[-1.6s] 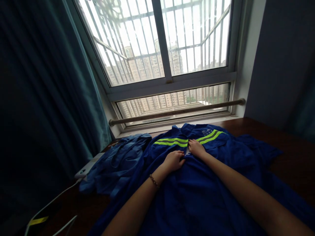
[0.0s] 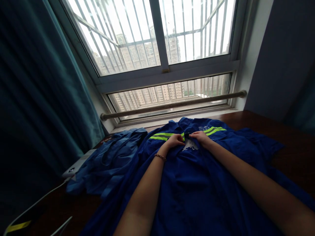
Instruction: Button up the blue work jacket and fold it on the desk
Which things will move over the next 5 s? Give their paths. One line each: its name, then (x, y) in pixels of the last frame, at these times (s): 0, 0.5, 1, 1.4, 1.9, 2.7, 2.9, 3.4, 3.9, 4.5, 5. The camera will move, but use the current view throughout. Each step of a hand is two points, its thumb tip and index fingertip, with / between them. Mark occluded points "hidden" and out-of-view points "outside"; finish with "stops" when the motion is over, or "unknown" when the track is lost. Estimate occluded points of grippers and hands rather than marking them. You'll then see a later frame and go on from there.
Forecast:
left hand: (186, 145)/(183, 142) (185, 141)/(183, 141) (185, 138)/(183, 138) (187, 139)/(186, 139) (186, 138)/(184, 138) (185, 138)/(185, 138) (186, 137)/(185, 139) (183, 136)/(182, 137) (184, 138)/(180, 136) (186, 141)/(184, 136) (184, 141)/(184, 138)
right hand: (190, 136)/(189, 136) (187, 135)/(185, 135) (186, 136)/(183, 137) (187, 136)/(185, 136) (187, 137)/(185, 137) (187, 137)/(186, 137) (186, 139)/(186, 138) (185, 138)/(185, 137) (186, 137)/(186, 137) (187, 137)/(188, 139) (185, 148)/(188, 142)

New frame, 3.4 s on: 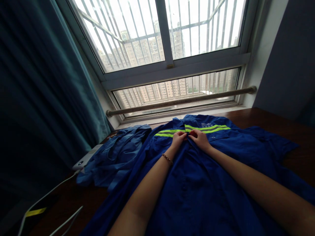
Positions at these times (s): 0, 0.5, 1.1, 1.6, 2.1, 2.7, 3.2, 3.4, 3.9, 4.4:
blue work jacket with neon yellow stripes: (191, 170) (191, 171) (192, 171) (191, 171) (191, 171) (194, 161) (194, 159) stops
left hand: (188, 134)/(187, 135) (188, 135)/(184, 133) (190, 138)/(188, 134) (188, 138)/(189, 135) (192, 147)/(191, 133) (189, 137)/(188, 128) (189, 140)/(188, 138) (188, 145)/(187, 144) (185, 147)/(186, 145) (187, 134)/(188, 137)
right hand: (190, 136)/(189, 134) (190, 134)/(190, 134) (192, 134)/(192, 136) (189, 145)/(193, 139) (194, 144)/(192, 143) (191, 135)/(191, 136) (192, 135)/(192, 135) (189, 134)/(191, 135) (191, 140)/(189, 135) (188, 141)/(187, 139)

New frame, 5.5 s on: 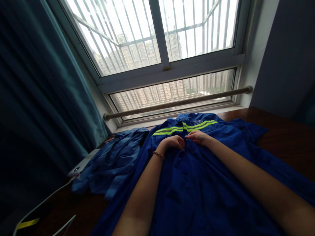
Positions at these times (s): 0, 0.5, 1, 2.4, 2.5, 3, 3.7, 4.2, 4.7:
blue work jacket with neon yellow stripes: (192, 162) (193, 167) (193, 167) (193, 166) (193, 166) (193, 166) (193, 166) (193, 168) (192, 169)
left hand: (184, 151)/(184, 148) (187, 150)/(185, 148) (187, 146)/(185, 144) (186, 143)/(183, 142) (186, 143)/(183, 142) (186, 144)/(183, 140) (186, 149)/(185, 142) (185, 148)/(185, 143) (187, 157)/(186, 142)
right hand: (185, 137)/(188, 137) (185, 143)/(186, 139) (188, 143)/(188, 138) (186, 145)/(185, 143) (186, 146)/(185, 143) (186, 142)/(188, 141) (186, 144)/(189, 142) (185, 151)/(187, 146) (190, 153)/(188, 152)

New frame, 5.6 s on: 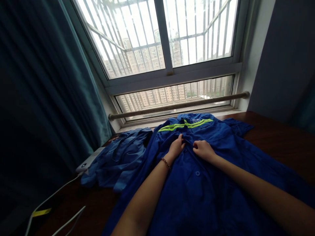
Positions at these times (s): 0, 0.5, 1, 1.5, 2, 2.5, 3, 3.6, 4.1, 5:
left hand: (186, 144)/(183, 135) (184, 145)/(183, 135) (188, 156)/(189, 153) (181, 160)/(183, 156) (189, 153)/(188, 151) (192, 155)/(190, 152) (188, 153)/(188, 151) (189, 154)/(187, 153) (189, 153)/(186, 154) (185, 151)/(183, 149)
right hand: (195, 148)/(194, 149) (195, 139)/(194, 138) (198, 140)/(194, 136) (199, 150)/(191, 140) (190, 146)/(189, 141) (191, 148)/(189, 143) (192, 151)/(189, 145) (189, 153)/(187, 149) (188, 156)/(184, 149) (188, 154)/(184, 148)

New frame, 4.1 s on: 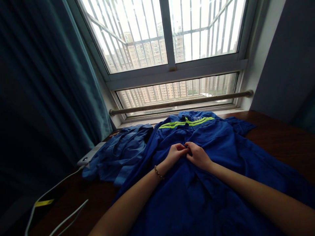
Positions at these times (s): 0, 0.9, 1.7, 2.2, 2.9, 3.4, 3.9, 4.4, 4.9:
blue work jacket with neon yellow stripes: (194, 155) (194, 155) (194, 155) (194, 155) (194, 155) (195, 155) (194, 155) (193, 156) (192, 146)
left hand: (189, 150)/(187, 151) (186, 148)/(183, 146) (186, 149)/(183, 146) (187, 149)/(183, 145) (190, 152)/(186, 153) (191, 153)/(186, 155) (188, 152)/(188, 150) (186, 155)/(188, 154) (186, 144)/(189, 138)
right hand: (189, 153)/(185, 146) (188, 151)/(185, 145) (189, 151)/(185, 147) (188, 147)/(187, 147) (191, 148)/(190, 148) (189, 146)/(192, 143) (185, 152)/(187, 150) (195, 160)/(191, 154) (194, 149)/(192, 145)

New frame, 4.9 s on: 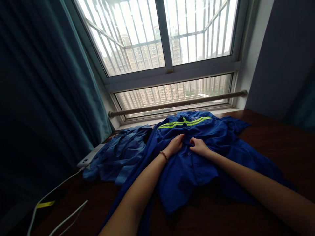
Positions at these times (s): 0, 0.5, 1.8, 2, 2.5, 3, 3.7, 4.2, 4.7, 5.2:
blue work jacket with neon yellow stripes: (190, 144) (192, 145) (192, 150) stops
left hand: (184, 143)/(187, 137) (188, 146)/(188, 147) (191, 162)/(191, 160) (192, 163)/(191, 160) (194, 166)/(193, 162) (192, 161)/(191, 158) (193, 164)/(193, 162) (194, 165)/(193, 162) (194, 166)/(191, 163) (194, 167)/(191, 163)
right hand: (192, 147)/(190, 144) (194, 144)/(194, 145) (204, 160)/(200, 156) (201, 155)/(198, 154) (236, 141)/(231, 140) (213, 151)/(210, 152) (215, 142)/(216, 144) (208, 147)/(207, 150) (198, 157)/(196, 161) (197, 161)/(194, 160)

